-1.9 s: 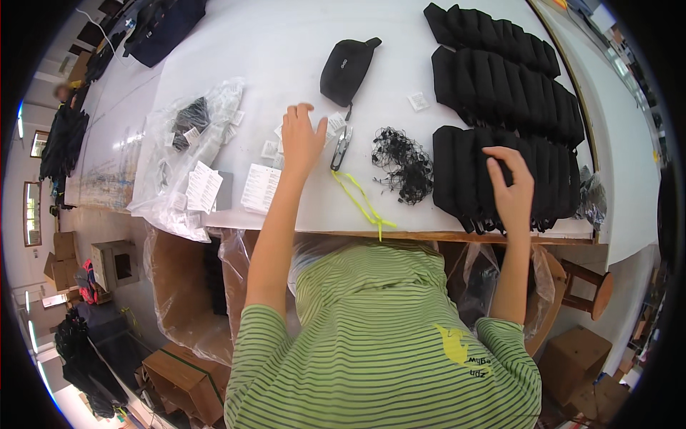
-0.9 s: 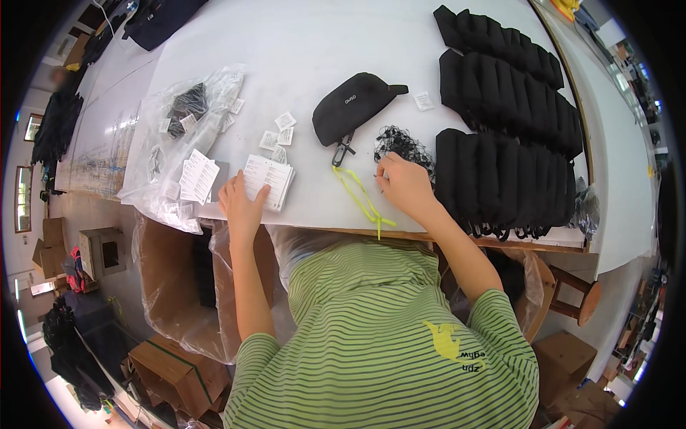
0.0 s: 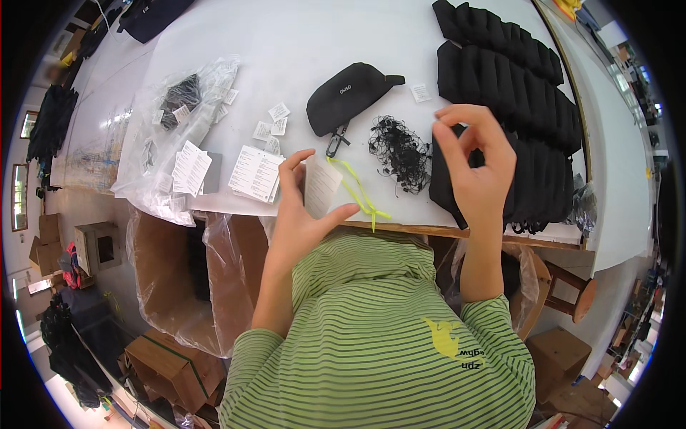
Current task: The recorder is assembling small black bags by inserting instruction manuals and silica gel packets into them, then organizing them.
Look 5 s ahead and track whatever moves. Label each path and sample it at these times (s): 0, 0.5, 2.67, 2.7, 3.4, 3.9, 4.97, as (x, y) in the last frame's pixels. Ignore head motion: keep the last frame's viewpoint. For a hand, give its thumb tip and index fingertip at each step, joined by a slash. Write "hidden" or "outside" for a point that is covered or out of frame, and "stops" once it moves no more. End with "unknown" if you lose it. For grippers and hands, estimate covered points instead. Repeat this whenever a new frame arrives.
black zippered pouch: (346, 97) (346, 97) (353, 157) (350, 159) (346, 173) stops
instruction booklet tag with dark cover: (323, 184) (346, 202) (388, 204) (387, 203) (372, 247) (372, 247) (385, 243)
thin black tag string: (438, 120) (375, 192) (382, 209) (377, 211) (377, 223) stops
left hand: (351, 196)/(316, 159) (358, 205)/(356, 187) (360, 201)/(354, 192) (352, 209)/(346, 202) (334, 212)/(330, 209) (365, 230)/(364, 224) (367, 225)/(363, 226)
right hand: (445, 124)/(454, 123) (378, 198)/(384, 195) (392, 215)/(393, 211) (385, 216)/(387, 212) (393, 221)/(392, 211) (389, 221)/(386, 212) (378, 221)/(375, 211)

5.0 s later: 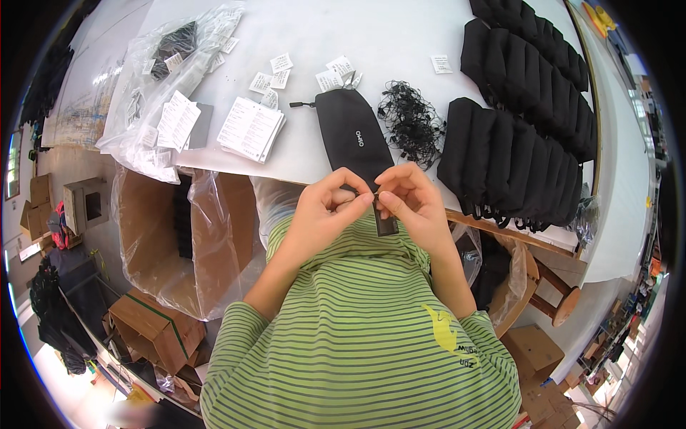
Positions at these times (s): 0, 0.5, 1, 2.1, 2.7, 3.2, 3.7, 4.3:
black zippered pouch: (355, 137) (354, 138) (354, 138) (363, 157) (346, 174) (339, 145) (329, 141) (354, 212)
instruction booklet tag with dark cover: (386, 220) (390, 218) (388, 241) (404, 221) (394, 219) (396, 203) (472, 191) (445, 123)
thin black tag string: (376, 196) (378, 196) (375, 212) hidden hidden (405, 170) hidden hidden
left hand: (369, 198)/(363, 197) (371, 199)/(365, 198) (373, 216)/(366, 208) (341, 176)/(353, 160) (329, 189)/(339, 177) (335, 174)/(330, 160) (317, 156)/(312, 145) (340, 239)/(337, 215)
right hand: (381, 195)/(379, 183) (383, 196)/(381, 179) (377, 215)/(381, 204) (402, 170)/(401, 161) (380, 172)/(378, 163) (385, 211)/(405, 191) (467, 196)/(468, 191) (460, 119)/(443, 138)

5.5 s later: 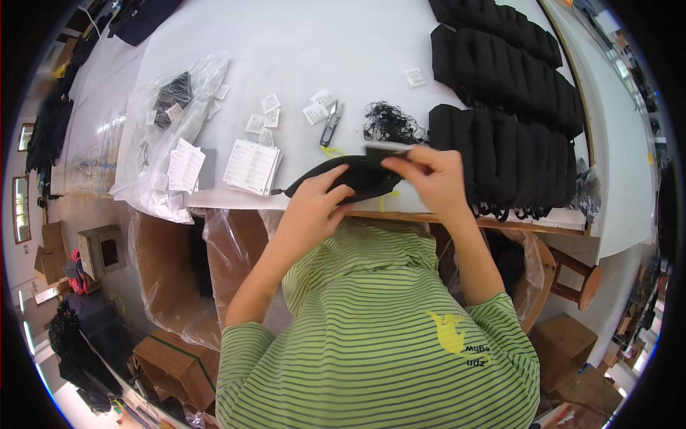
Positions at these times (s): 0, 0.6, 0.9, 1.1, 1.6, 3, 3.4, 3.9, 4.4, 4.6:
black zippered pouch: (348, 179) (344, 179) (355, 181) (341, 186) (346, 183) (308, 162) (296, 163) (357, 195) (349, 190) (320, 170)
left hand: (348, 206)/(347, 188) (347, 192)/(346, 178) (344, 177)/(340, 171) (317, 109)/(309, 103) (338, 152)/(332, 146) (308, 163)/(299, 148) (297, 165)/(285, 150) (358, 194)/(356, 172) (345, 176)/(350, 167) (314, 160)/(330, 155)
right hand: (392, 161)/(400, 160) (370, 196)/(369, 174) (384, 197)/(387, 185) (383, 194)/(389, 184) (381, 189)/(391, 179) (389, 172)/(379, 168) (382, 197)/(378, 183) (381, 143)/(370, 128) (376, 172)/(380, 166) (355, 215)/(360, 212)

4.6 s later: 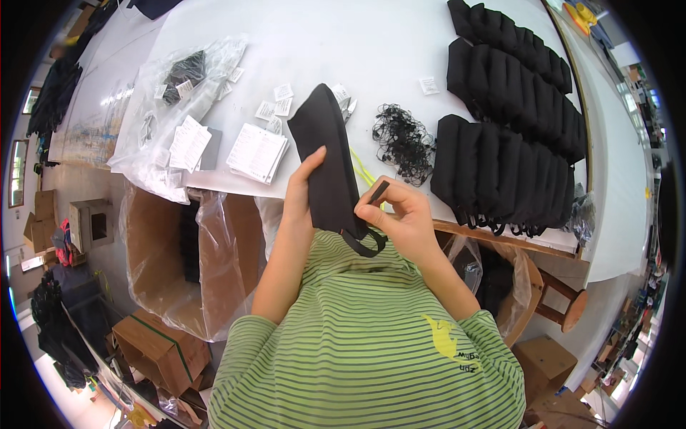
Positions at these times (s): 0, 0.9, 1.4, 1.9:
left hand: (322, 152)/(337, 150) (334, 164)/(326, 153) (336, 167)/(330, 155) (330, 165)/(324, 152)
right hand: (358, 211)/(363, 208) (380, 150)/(399, 115) (385, 150)/(392, 129) (365, 173)/(372, 142)

